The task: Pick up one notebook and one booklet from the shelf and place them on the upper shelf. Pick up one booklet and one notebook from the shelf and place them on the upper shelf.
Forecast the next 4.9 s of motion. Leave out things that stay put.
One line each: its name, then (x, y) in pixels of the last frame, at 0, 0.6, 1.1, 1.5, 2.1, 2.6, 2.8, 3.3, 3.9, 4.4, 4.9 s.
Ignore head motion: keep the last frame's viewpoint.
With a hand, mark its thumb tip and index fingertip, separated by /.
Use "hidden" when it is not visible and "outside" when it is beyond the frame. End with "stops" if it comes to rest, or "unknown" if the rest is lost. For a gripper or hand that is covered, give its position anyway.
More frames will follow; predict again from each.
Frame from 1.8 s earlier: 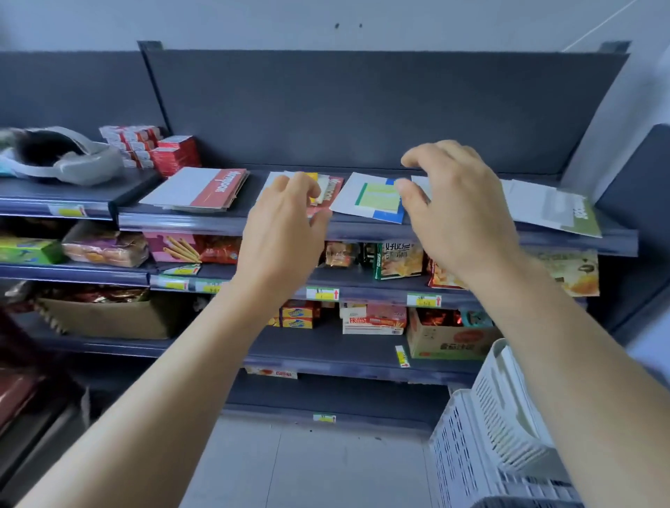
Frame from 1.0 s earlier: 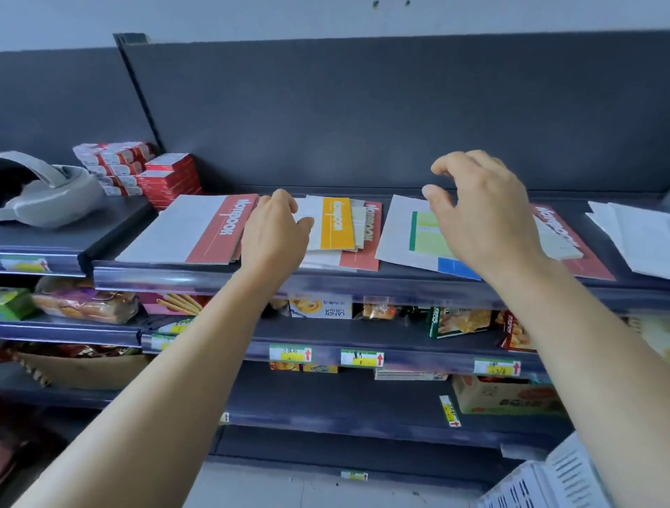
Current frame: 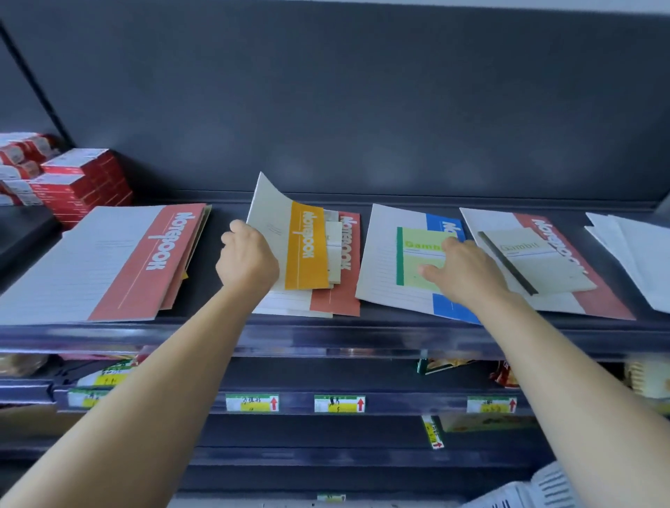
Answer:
yellow-banded notebook: (290, 241) (305, 194) (408, 150) outside hidden hidden hidden hidden hidden hidden hidden
green Gambit booklet: (425, 258) (424, 252) (514, 204) outside hidden hidden hidden hidden hidden hidden hidden
left hand: (267, 259)/(240, 238) (268, 199)/(256, 197) (344, 162)/(347, 163) (566, 229)/(554, 237) unknown
right hand: (421, 265)/(445, 254) (432, 256)/(459, 234) (570, 226)/(571, 189) outside unknown

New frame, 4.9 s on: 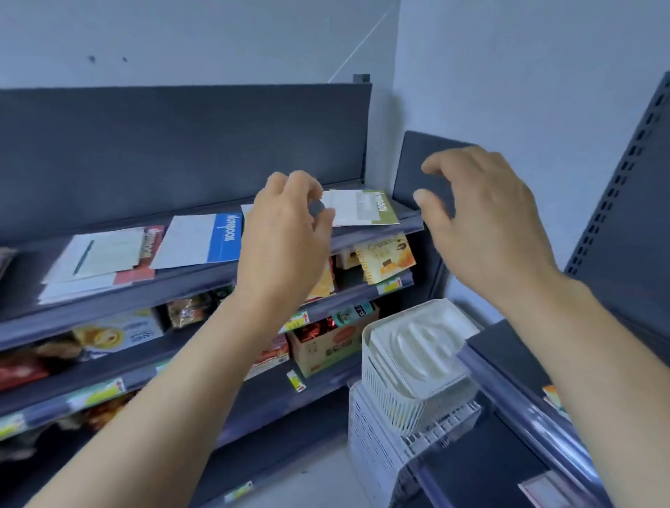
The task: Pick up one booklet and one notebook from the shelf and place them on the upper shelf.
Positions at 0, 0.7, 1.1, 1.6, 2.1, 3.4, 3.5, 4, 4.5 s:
gray Gambit booklet: (276, 226) (276, 226) (276, 226) (284, 219) (287, 205) (320, 176) (340, 181) (554, 235) outside
gray-banded notebook: (353, 205) (353, 205) (353, 205) (347, 206) (348, 208) (398, 192) (424, 198) outside outside
left hand: (328, 201)/(320, 190) (265, 188)/(254, 183) (283, 217)/(264, 219) (292, 227)/(264, 224) (270, 214)/(267, 210) (307, 190)/(306, 188) (329, 195)/(328, 193) (517, 247)/(515, 243) outside
right hand: (427, 190)/(428, 170) (334, 159)/(336, 150) (352, 184)/(359, 180) (347, 213)/(367, 206) (366, 209)/(371, 206) (423, 208)/(422, 190) (450, 216)/(449, 201) outside outside

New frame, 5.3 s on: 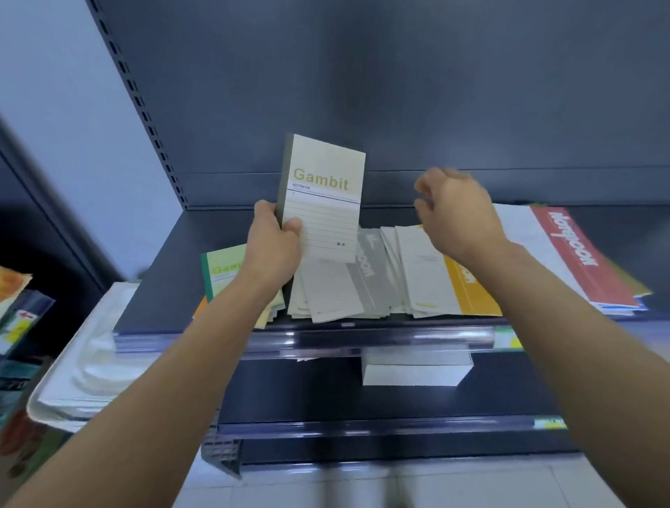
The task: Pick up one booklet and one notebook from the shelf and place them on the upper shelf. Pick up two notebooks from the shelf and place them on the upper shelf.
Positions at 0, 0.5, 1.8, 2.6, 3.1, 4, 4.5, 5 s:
gray Gambit booklet: (320, 199) (347, 190) (244, 281) stops
left hand: (291, 213)/(287, 210) (322, 206)/(317, 205) outside outside outside outside outside outside
right hand: (426, 193)/(426, 187) (426, 140)/(421, 131) outside outside outside outside outside outside

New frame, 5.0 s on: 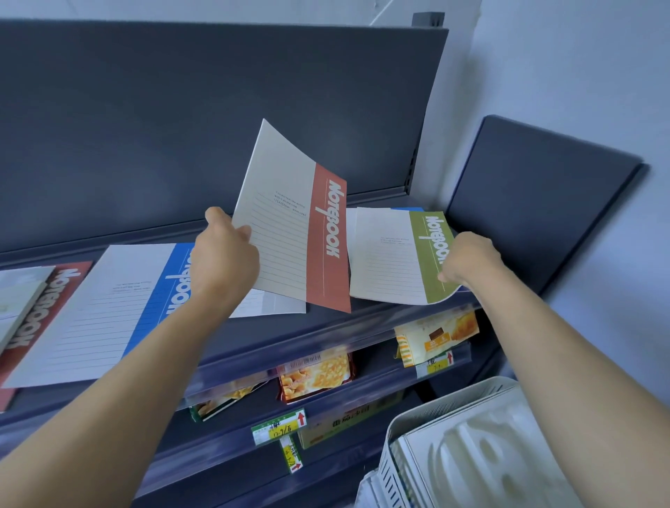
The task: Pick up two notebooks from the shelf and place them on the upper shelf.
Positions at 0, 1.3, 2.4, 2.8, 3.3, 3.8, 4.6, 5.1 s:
red-banded notebook: (293, 225) (342, 346) hidden hidden hidden hidden hidden hidden
olive-banded notebook: (400, 256) outside hidden hidden hidden hidden hidden hidden
left hand: (232, 236)/(231, 230) (264, 309)/(262, 312) unknown
right hand: (444, 271)/(453, 263) outside unknown

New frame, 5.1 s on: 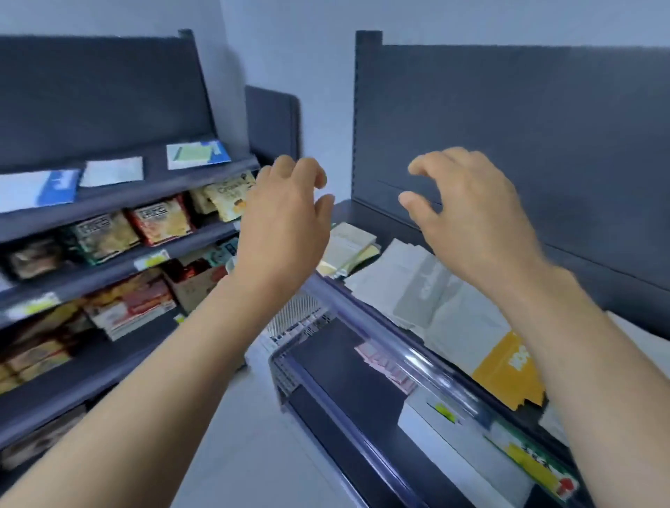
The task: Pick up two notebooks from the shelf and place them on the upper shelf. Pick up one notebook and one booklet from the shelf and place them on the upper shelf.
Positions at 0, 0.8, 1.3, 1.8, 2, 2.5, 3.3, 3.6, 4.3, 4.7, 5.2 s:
red-banded notebook: hidden outside outside outside outside outside outside outside outside outside (12, 151)
gray Gambit booklet: hidden outside outside outside outside outside outside outside outside outside (61, 148)
left hand: (323, 190)/(316, 179) outside outside outside outside outside outside outside outside outside outside
right hand: (406, 186)/(409, 162) outside outside outside outside outside outside outside outside outside (84, 154)/(91, 148)

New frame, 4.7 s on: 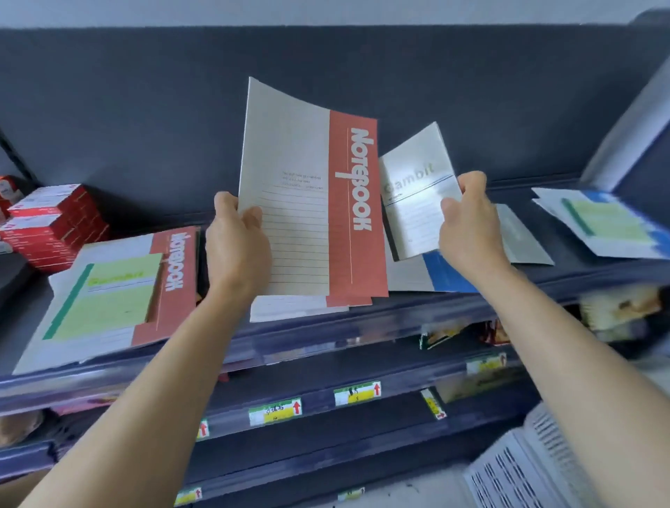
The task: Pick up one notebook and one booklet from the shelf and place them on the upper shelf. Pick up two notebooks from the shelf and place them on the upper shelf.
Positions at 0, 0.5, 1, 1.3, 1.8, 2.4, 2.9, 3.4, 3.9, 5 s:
red-banded notebook: (312, 197) (520, 242) outside outside outside outside hidden hidden hidden hidden
gray Gambit booklet: (420, 193) outside hidden hidden hidden outside outside stops
left hand: (245, 209)/(244, 211) (437, 237)/(440, 239) outside outside outside outside unknown
right hand: (460, 206)/(456, 191) outside unknown

